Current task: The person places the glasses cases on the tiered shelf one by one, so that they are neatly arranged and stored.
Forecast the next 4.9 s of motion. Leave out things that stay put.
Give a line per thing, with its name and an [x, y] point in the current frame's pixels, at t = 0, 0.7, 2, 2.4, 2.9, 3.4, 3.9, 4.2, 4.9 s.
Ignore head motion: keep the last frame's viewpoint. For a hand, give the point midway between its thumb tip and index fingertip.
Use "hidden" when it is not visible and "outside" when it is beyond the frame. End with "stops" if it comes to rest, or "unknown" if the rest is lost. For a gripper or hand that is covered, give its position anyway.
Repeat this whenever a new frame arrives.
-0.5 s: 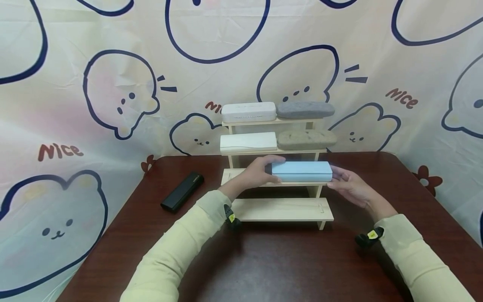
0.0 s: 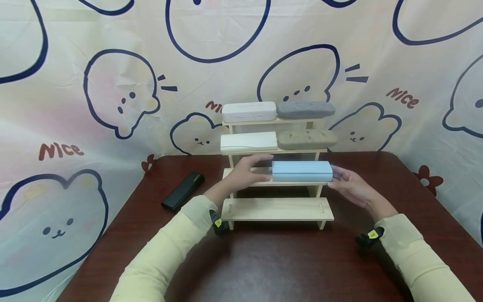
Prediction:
left hand: [268, 167] [226, 175] [174, 191] [176, 192] [176, 195] [175, 196] [173, 195] [171, 193] [168, 188]

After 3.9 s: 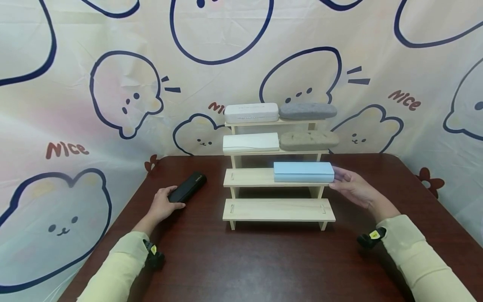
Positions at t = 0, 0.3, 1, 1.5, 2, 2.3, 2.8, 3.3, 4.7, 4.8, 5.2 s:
black glasses case: [187, 189] [186, 188] [184, 185] [184, 183] [187, 181] [191, 180] [207, 177] [224, 174] [244, 172] stops
left hand: [176, 194] [174, 193] [171, 188] [168, 186] [169, 184] [174, 182] [190, 178] [207, 175] [226, 171] stops

